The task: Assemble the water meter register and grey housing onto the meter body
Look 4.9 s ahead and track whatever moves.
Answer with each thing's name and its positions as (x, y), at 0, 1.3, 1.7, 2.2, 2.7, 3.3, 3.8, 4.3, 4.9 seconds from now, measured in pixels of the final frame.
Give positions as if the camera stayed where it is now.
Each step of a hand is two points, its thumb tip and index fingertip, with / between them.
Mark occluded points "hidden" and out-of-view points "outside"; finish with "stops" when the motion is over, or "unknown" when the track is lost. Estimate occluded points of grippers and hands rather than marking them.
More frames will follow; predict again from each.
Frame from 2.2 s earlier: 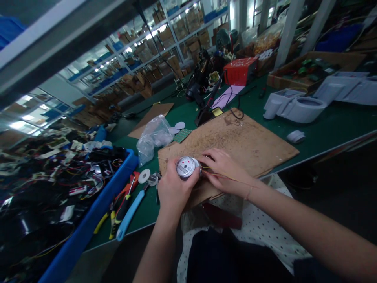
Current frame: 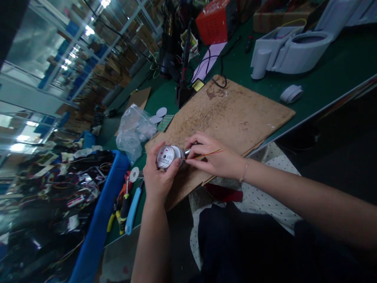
white round meter register with wires: (168, 157) (156, 196) (165, 221) (168, 208) (174, 209) (177, 201) (155, 177) (164, 159) (168, 158)
left hand: (179, 158)/(165, 143) (156, 197)/(142, 194) (156, 216)/(159, 237) (163, 210)/(170, 210) unknown
right hand: (189, 162)/(192, 162) (162, 196)/(154, 178) (161, 231)/(147, 200) (164, 225)/(154, 194) (167, 218)/(167, 185) (172, 208)/(167, 184) (182, 184)/(173, 176) (190, 170)/(186, 165) (189, 164)/(193, 163)

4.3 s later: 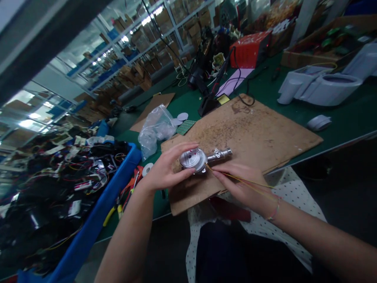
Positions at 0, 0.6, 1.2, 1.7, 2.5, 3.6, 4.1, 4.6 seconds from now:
white round meter register with wires: (192, 160) (193, 160) (192, 160) (193, 160) (193, 160) (196, 167) (197, 170) (215, 169)
chrome meter body: (209, 159) (210, 160) (211, 158) (210, 159) (209, 159) (202, 173) (200, 185) (202, 167)
left hand: (195, 170)/(198, 147) (199, 169)/(191, 147) (198, 170)/(190, 146) (198, 171)/(189, 147) (201, 170)/(190, 150) (203, 188)/(185, 160) (209, 190)/(190, 167) (204, 187)/(195, 151)
right hand: (216, 175)/(212, 170) (216, 169)/(218, 170) (216, 169)/(216, 170) (217, 171)/(218, 173) (220, 169)/(220, 173) (236, 159)/(233, 136) (203, 189)/(192, 151) (222, 190)/(203, 159)

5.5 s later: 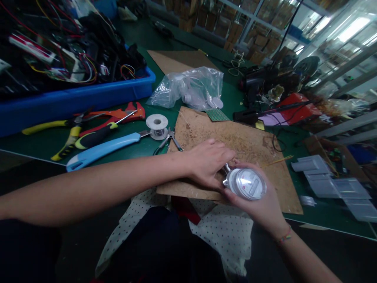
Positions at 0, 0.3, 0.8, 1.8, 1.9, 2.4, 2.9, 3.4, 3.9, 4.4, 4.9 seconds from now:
white round meter register with wires: (247, 184) (249, 183) (249, 182) (248, 186) (249, 185) (249, 190) (251, 188) (245, 183) (245, 177) (236, 179) (238, 185)
chrome meter body: (227, 173) (227, 172) (227, 171) (227, 173) (228, 170) (229, 175) (235, 171) (245, 189) (256, 170) (250, 167) (235, 162)
left hand: (226, 187)/(231, 162) (226, 185)/(229, 161) (228, 185)/(229, 161) (229, 198)/(243, 157) (229, 195)/(240, 158) (229, 197)/(239, 161) (226, 188)/(246, 154) (235, 180)/(230, 158) (257, 190)/(239, 167) (246, 188)/(233, 165) (245, 204)/(235, 165)
right hand: (224, 190)/(235, 168) (225, 186)/(239, 167) (227, 182)/(241, 167) (234, 210)/(238, 170) (229, 200)/(235, 171) (227, 197)/(239, 174) (229, 187)/(249, 171) (228, 204)/(258, 182) (226, 192)/(243, 170) (223, 197)/(239, 169) (243, 214)/(250, 170)

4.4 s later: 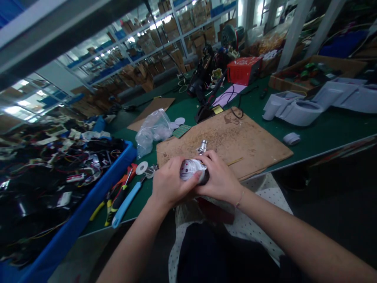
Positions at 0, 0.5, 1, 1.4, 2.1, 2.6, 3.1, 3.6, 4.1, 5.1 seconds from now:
chrome meter body: (201, 153) (184, 159) (187, 157) (185, 158) (186, 155) (187, 155) (190, 154) (189, 153) (191, 153) (191, 156)
left hand: (200, 171)/(188, 161) (211, 181)/(191, 160) (205, 181)/(194, 160) (207, 185)/(195, 160) (206, 180)/(194, 164) (207, 184)/(195, 163) stops
right hand: (194, 187)/(194, 160) (205, 190)/(192, 158) (217, 130)/(198, 129) (191, 195)/(185, 163) (186, 180)/(191, 164) (186, 181)/(192, 165) (191, 191)/(189, 159) (187, 180)/(187, 163) (186, 178)/(192, 164) (202, 188)/(202, 166)

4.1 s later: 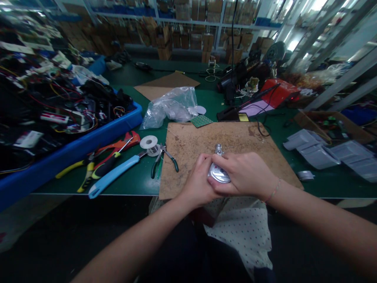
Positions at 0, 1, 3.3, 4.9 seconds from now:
white round meter register with wires: (219, 173) (221, 173) hidden (205, 165)
right hand: (210, 178)/(217, 164) (223, 194)/(225, 170) unknown

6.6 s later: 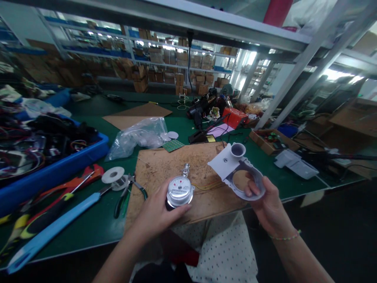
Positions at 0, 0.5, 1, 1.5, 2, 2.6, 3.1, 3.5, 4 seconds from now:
white round meter register with wires: (180, 191) (180, 192) (180, 192) (180, 192) (180, 191) (180, 192) (181, 191) (180, 192) (184, 203)
grey plastic housing: (237, 171) (233, 173) (233, 178) (230, 176) (227, 176) (230, 177) (216, 171) (209, 165) (228, 170)
left hand: (187, 203)/(179, 180) (188, 205)/(179, 180) (188, 205)/(180, 181) (188, 205)/(180, 181) (188, 206)/(179, 180) (188, 206)/(180, 181) (188, 208)/(179, 180) (189, 207)/(180, 181) (189, 219)/(181, 187)
right hand: (264, 175)/(248, 177) (262, 180)/(246, 180) (267, 188)/(242, 181) (264, 186)/(240, 182) (260, 185)/(237, 182) (263, 188)/(236, 183) (228, 189)/(226, 175) (210, 186)/(215, 167) (227, 192)/(235, 174)

